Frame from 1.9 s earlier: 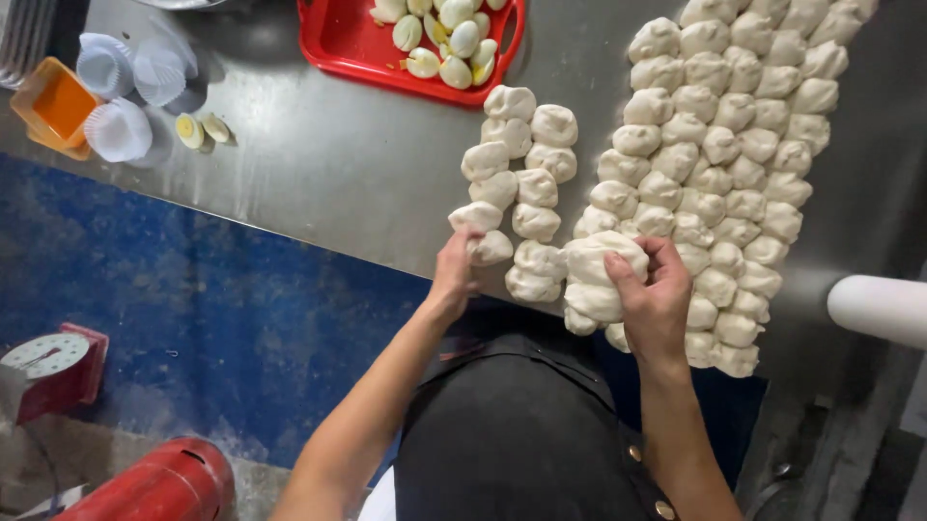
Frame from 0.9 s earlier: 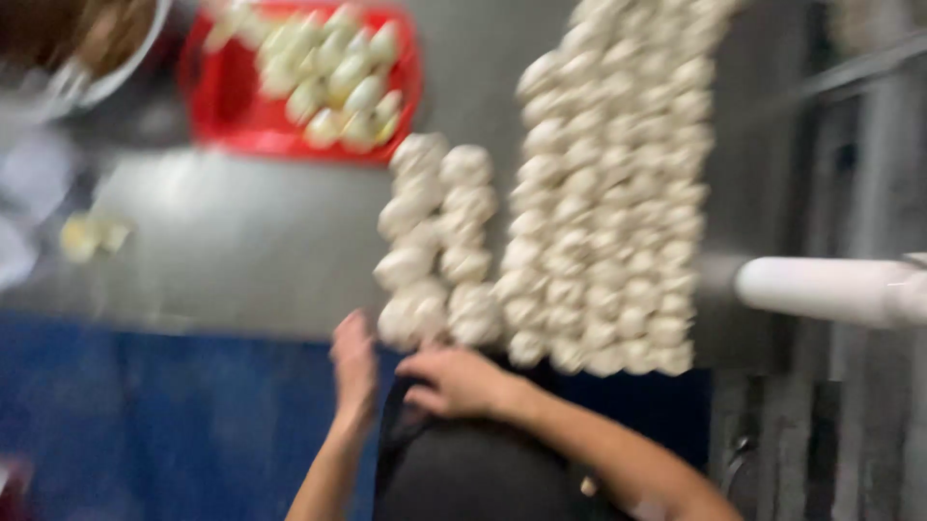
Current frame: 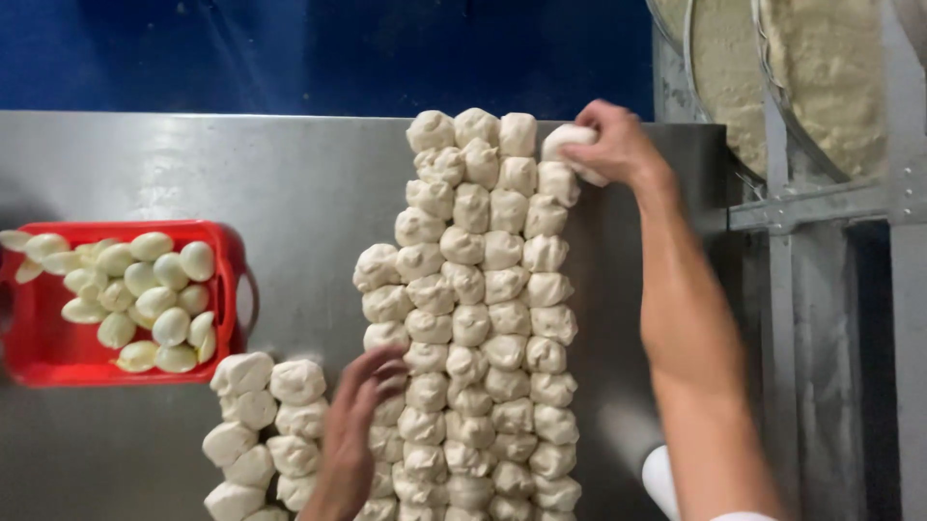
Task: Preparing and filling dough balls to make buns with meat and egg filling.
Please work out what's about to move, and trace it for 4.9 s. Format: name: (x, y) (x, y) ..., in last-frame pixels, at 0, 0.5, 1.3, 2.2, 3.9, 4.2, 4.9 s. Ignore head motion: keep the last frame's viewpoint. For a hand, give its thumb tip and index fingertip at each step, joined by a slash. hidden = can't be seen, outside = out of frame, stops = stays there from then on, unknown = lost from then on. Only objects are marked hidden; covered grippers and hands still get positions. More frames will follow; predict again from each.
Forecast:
clump of dough balls: (572, 149) (441, 337) (162, 429) (178, 415) stops
clump of dough balls: (552, 198) (552, 198) (514, 422) (176, 508) hidden (181, 495) (181, 495)
clump of dough balls: hidden hidden hidden (377, 465) outside (141, 434) (133, 418)
left hand: (370, 386)/(388, 351) (364, 321)/(442, 290) (125, 422)/(165, 393) outside/(160, 474) outside/(92, 503) (76, 419)/(127, 385) outside/(109, 487)
right hand: (563, 150)/(579, 124) (560, 200)/(592, 153) (504, 446)/(516, 407) outside (522, 336)/(521, 297) outside outside

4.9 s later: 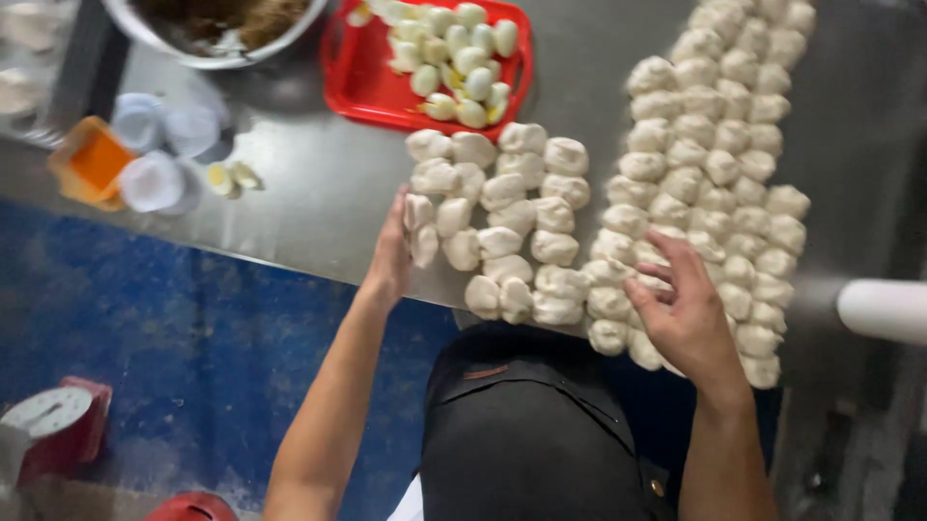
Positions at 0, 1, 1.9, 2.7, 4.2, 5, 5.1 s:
clump of dough balls: (785, 220) (926, 212) (448, 280) stops
clump of dough balls: hidden hidden hidden (750, 259) (602, 318) (605, 265) (586, 257)
clump of dough balls: hidden hidden hidden hidden (740, 321) (782, 298) (789, 281)
left hand: (399, 191)/(434, 186) (802, 184)/(815, 187) (424, 264)/(435, 251) (448, 267)/(443, 252) (539, 270)/(582, 265) (529, 234)/(569, 221) (507, 230)/(555, 215)
right hand: (631, 283)/(649, 232) (911, 244)/(916, 190) unknown

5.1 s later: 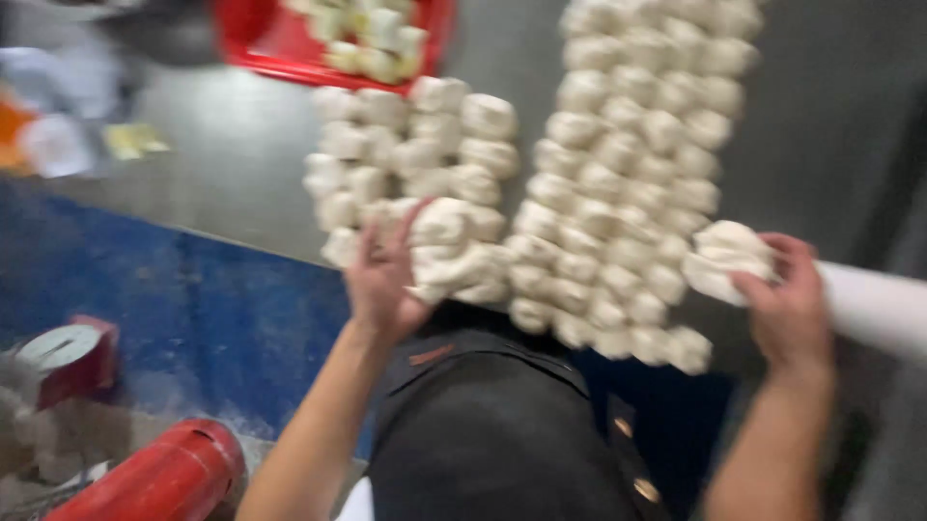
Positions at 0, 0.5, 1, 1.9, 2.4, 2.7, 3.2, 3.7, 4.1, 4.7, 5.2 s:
dough ball (bun wrapper): (688, 350) (688, 350) (688, 350) (686, 337) (686, 336) (695, 329) (698, 333) (695, 330) (690, 325) (823, 326) (434, 285)
clump of dough balls: (452, 249) (258, 272) (230, 222) (290, 175) stops
clump of dough balls: (727, 260) (277, 117) (282, 108) stops
left hand: (368, 217)/(436, 196) (155, 248)/(227, 228) (131, 200)/(196, 180) (509, 267)/(511, 231) outside/(689, 502) outside outside outside outside (642, 478)/(648, 451) (398, 181)/(481, 167)
right hand: (733, 272)/(755, 238) (262, 162)/(194, 141) (377, 222)/(374, 199) (687, 344)/(725, 339) (675, 328)/(707, 334) (690, 325)/(726, 328) (674, 335)/(722, 346) (672, 324)/(716, 327) (672, 326)/(705, 324) (803, 327)/(836, 322) (465, 321)/(488, 231)

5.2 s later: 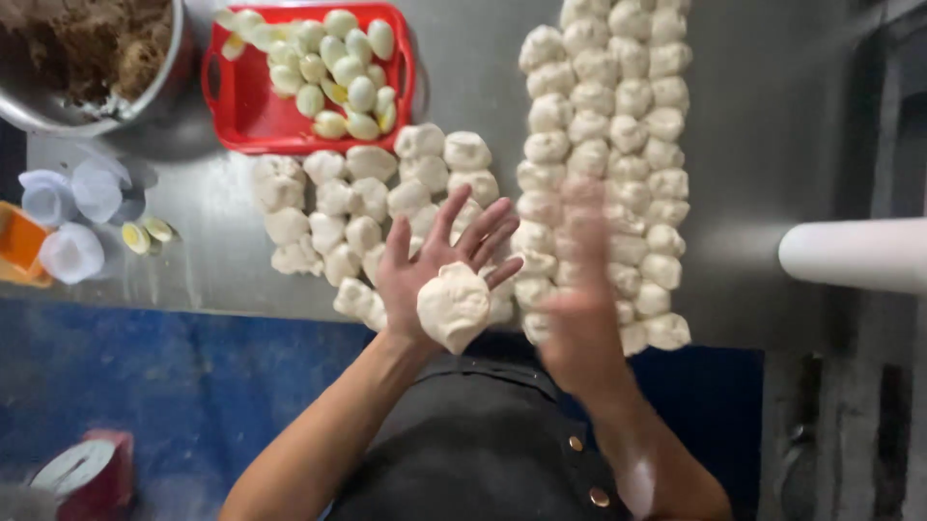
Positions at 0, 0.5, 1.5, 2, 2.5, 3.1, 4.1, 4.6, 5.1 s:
dough ball (bun wrapper): (453, 305) (65, 267) (164, 379) (111, 229) (37, 189) (71, 157) (48, 158) (63, 149) (132, 171)
metal spoon: hidden hidden hidden outside (23, 85) (18, 49) hidden hidden hidden
left hand: (405, 215)/(477, 190) (33, 186)/(168, 148) (136, 342)/(187, 341) (89, 244)/(135, 239) (25, 186)/(53, 176) (50, 148)/(80, 144) (27, 147)/(58, 151) (42, 143)/(73, 141) (114, 167)/(146, 172)
right hand: (491, 327)/(495, 241) (31, 240)/(35, 146) (209, 224)/(230, 206) (59, 174)/(85, 168) (109, 96)/(130, 104) (123, 90)/(129, 88) (52, 15)/(74, 28) (110, 54)/(124, 65) outside

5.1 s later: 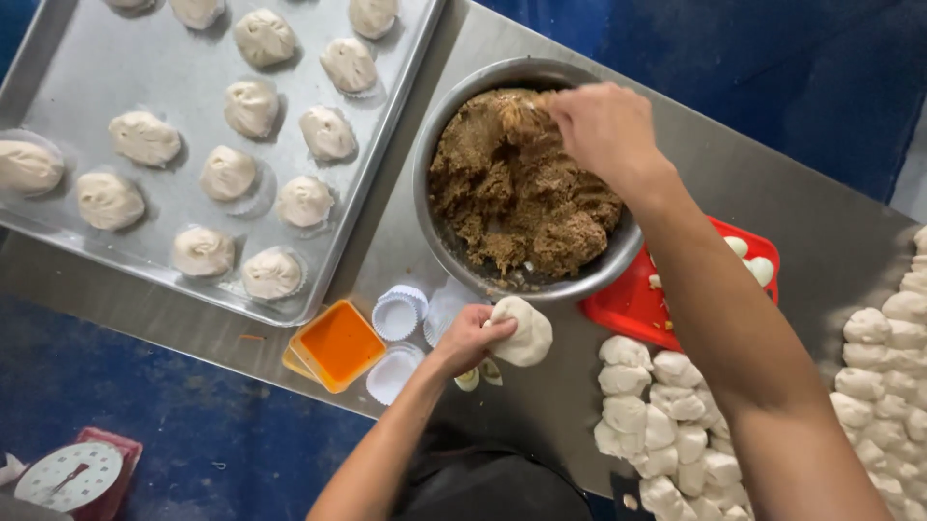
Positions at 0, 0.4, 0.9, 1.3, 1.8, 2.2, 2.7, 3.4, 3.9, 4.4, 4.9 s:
dough ball (bun wrapper): (519, 331) (507, 338) (512, 323) (505, 370) (499, 380) (465, 329) (479, 320) (516, 250) (519, 270) (514, 269) (517, 276)
metal spoon: hidden hidden hidden hidden hidden (544, 274) (524, 285) (540, 263) (552, 277) (565, 275) (557, 285)
left hand: (512, 328)/(522, 330) (504, 324)/(509, 329) (514, 317)/(521, 315) (501, 370)/(511, 366) (500, 372)/(510, 352) (466, 324)/(471, 311) (477, 318)/(484, 307) (484, 230)/(513, 225) (517, 258)/(524, 244) (503, 260)/(512, 246) (507, 273)/(515, 257)
right hand: (561, 111)/(564, 126) (545, 124)/(544, 133) (541, 235)/(539, 237) (553, 281)/(552, 275) (567, 295)/(575, 298) (557, 289)/(557, 286) (542, 285)/(541, 282) (584, 310)/(579, 283) (577, 319)/(577, 289) (583, 307)/(590, 279) (558, 338)/(553, 300)

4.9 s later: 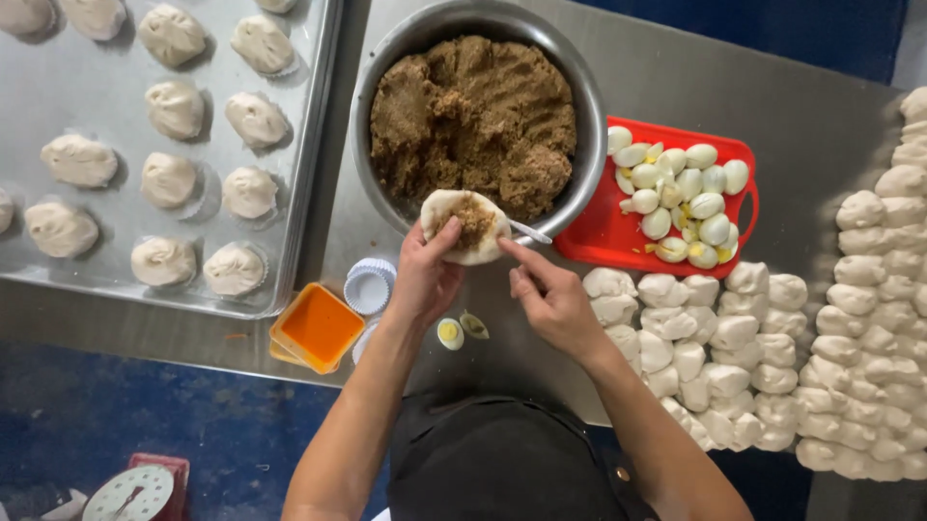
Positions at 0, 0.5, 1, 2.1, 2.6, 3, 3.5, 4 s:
dough ball (bun wrapper): (465, 226) (450, 236) (417, 255) (477, 305) (481, 321) (482, 339) (501, 320) (517, 344)
boiled egg slice: (475, 326) (475, 326) (474, 328) (488, 311) (481, 331) (480, 347) (505, 327) (520, 351)
left hand: (453, 223)/(460, 207) (429, 233)/(443, 214) (384, 250)/(404, 230) (483, 320)/(483, 278) (485, 333)/(491, 287) (483, 357)/(494, 295) (514, 352)/(502, 284) (522, 372)/(531, 311)
right hand: (515, 279)/(505, 242) (508, 289)/(508, 285) (472, 336)/(476, 315) (505, 327)/(502, 307) (500, 353)/(494, 338) (494, 338)/(494, 325) (546, 346)/(551, 329) (552, 357)/(558, 339)

